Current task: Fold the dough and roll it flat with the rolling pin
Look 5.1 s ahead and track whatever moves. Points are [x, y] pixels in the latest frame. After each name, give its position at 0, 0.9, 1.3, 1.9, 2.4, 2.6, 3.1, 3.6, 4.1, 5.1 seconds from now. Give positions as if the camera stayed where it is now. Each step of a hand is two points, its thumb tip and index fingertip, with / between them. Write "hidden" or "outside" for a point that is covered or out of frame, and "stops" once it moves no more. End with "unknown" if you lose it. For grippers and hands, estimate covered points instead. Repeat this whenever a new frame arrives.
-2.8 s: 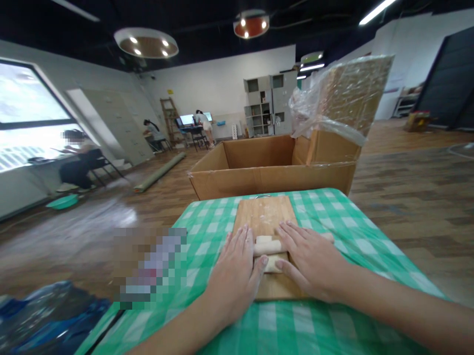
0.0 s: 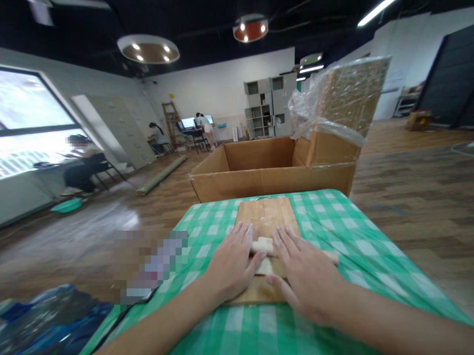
wooden rolling pin: [276, 250] [273, 238] [276, 249] [271, 237] [276, 251] [276, 245] [278, 240] [279, 249] [282, 237] [277, 243]
left hand: [263, 254]/[256, 230] [267, 228]/[263, 223] [267, 262]/[257, 235] [264, 228]/[263, 225] [268, 241]/[267, 225] [270, 231]/[273, 225] [272, 229]/[273, 222] [272, 243]/[269, 224] [275, 226]/[275, 224] [275, 242]/[270, 225]
right hand: [267, 278]/[272, 238] [280, 235]/[281, 224] [275, 265]/[277, 234] [277, 233]/[273, 226] [274, 280]/[277, 244] [282, 254]/[281, 237] [288, 243]/[282, 237] [285, 257]/[282, 238] [293, 234]/[285, 228] [286, 240]/[282, 230]

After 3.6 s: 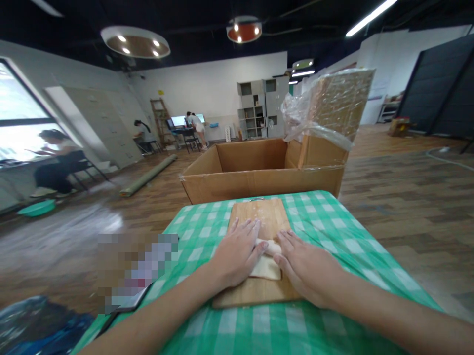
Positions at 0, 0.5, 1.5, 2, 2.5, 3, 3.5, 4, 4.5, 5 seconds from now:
wooden rolling pin: [272, 249] [275, 238] [271, 244] [271, 240] [274, 267] [268, 251] [277, 228] [282, 225] [267, 245] [266, 241]
pale dough sheet: [265, 263] [265, 263] [265, 263] [265, 263] [265, 263] [265, 263] [267, 254] [271, 252] [267, 257] [267, 257]
left hand: [265, 244]/[262, 226] [269, 227]/[268, 225] [268, 243]/[264, 226] [267, 238]/[260, 221] [264, 308]/[258, 259] [263, 266]/[254, 235] [274, 283]/[280, 266] [263, 269]/[274, 268] [240, 240]/[247, 223] [261, 234]/[258, 221]
right hand: [279, 257]/[275, 239] [286, 235]/[278, 230] [279, 241]/[275, 232] [277, 236]/[275, 225] [288, 315]/[281, 259] [278, 254]/[275, 232] [289, 235]/[290, 233] [282, 246]/[281, 244] [275, 253]/[276, 250] [270, 234]/[268, 223]

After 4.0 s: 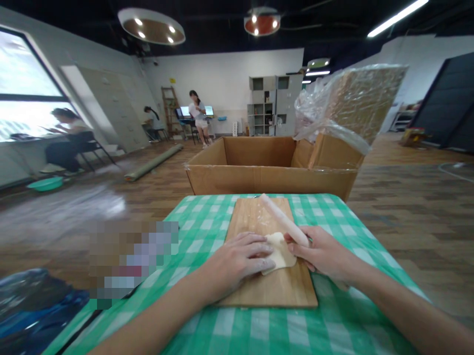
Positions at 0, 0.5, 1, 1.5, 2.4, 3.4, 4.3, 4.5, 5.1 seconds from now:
wooden rolling pin: [289, 226] [272, 245] [270, 240] [271, 242] [276, 237] [276, 234] [277, 247] [274, 239] [276, 249]
left hand: [266, 270]/[278, 270] [245, 237]/[253, 220] [266, 233]/[262, 219] [263, 237]/[262, 222] [268, 225]/[267, 217] [268, 225]/[265, 216] [267, 247]/[263, 227] [268, 226]/[261, 223] [273, 248]/[264, 227]
right hand: [287, 248]/[286, 246] [279, 254]/[280, 251] [276, 234]/[273, 222] [273, 252]/[279, 230] [289, 236]/[287, 229] [285, 228]/[287, 220] [288, 246]/[286, 233] [281, 226]/[284, 224] [285, 253]/[287, 234]

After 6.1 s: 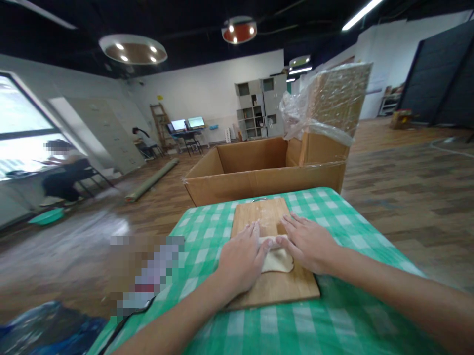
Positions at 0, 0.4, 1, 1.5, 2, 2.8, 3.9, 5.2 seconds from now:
wooden rolling pin: [272, 244] [272, 235] [271, 244] [268, 239] [266, 245] [265, 236] [263, 233] [268, 225]
pale dough sheet: [275, 256] [275, 256] [275, 256] [275, 256] [275, 256] [275, 256] [275, 256] [262, 247]
left hand: [268, 241]/[259, 226] [264, 224]/[260, 222] [264, 243]/[257, 229] [259, 230]/[256, 224] [259, 244]/[254, 232] [257, 228]/[253, 221] [253, 227]/[253, 224] [245, 246]/[253, 251]
right hand: [279, 239]/[282, 222] [275, 224]/[278, 219] [275, 246]/[278, 224] [272, 235]/[277, 221] [269, 248]/[272, 225] [266, 232]/[271, 219] [265, 229]/[259, 224] [281, 231]/[278, 228]

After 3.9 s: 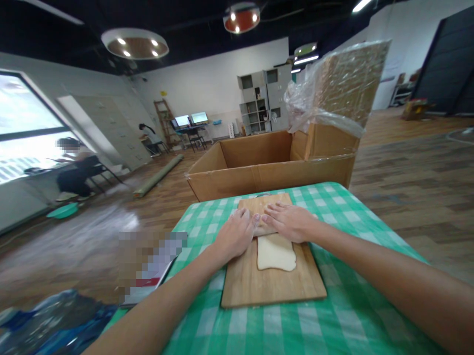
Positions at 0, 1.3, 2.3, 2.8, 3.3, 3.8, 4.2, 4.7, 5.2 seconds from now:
wooden rolling pin: [267, 230] [271, 222] [269, 236] [272, 249] [269, 230] [271, 248] [270, 237] [272, 232] [273, 239]
pale dough sheet: [276, 251] [267, 246] stops
left hand: [256, 224]/[257, 221] [248, 243]/[256, 249] [260, 227]/[255, 220] [270, 257]/[257, 232] [261, 220]/[260, 213] [269, 254]/[257, 231] [267, 230]/[256, 222] [267, 221]/[254, 210] [269, 232]/[256, 215]
right hand: [268, 225]/[262, 220] [285, 228]/[282, 225] [271, 229]/[267, 222] [279, 264]/[276, 231] [272, 222]/[264, 217] [282, 276]/[277, 233] [279, 233]/[272, 220] [276, 227]/[272, 220] [281, 235]/[273, 221]

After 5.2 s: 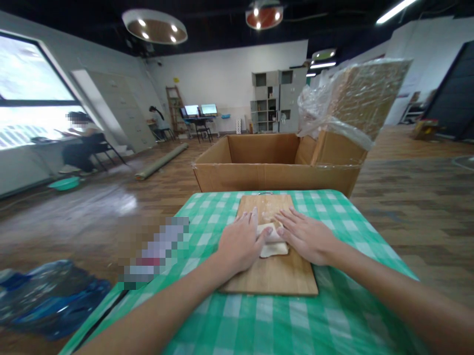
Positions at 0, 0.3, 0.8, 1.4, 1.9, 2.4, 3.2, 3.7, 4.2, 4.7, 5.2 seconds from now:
wooden rolling pin: [272, 237] [272, 224] [271, 224] [272, 221] [273, 216] [272, 216] [268, 234] [265, 220] [272, 237] [273, 236] [269, 225]
left hand: [270, 229]/[258, 212] [270, 210]/[261, 203] [265, 213]/[261, 206] [266, 211]/[266, 208] [266, 208]/[264, 207] [265, 208]/[262, 208] [268, 243]/[254, 221] [258, 214]/[255, 210] [271, 257]/[259, 227] [275, 256]/[260, 228] [264, 221]/[253, 219]
right hand: [281, 234]/[273, 219] [278, 213]/[272, 209] [277, 217]/[275, 213] [277, 214]/[274, 211] [275, 205]/[269, 204] [277, 210]/[272, 203] [277, 232]/[273, 216] [267, 212]/[262, 207] [280, 244]/[277, 220] [283, 237]/[275, 219] [270, 214]/[265, 213]

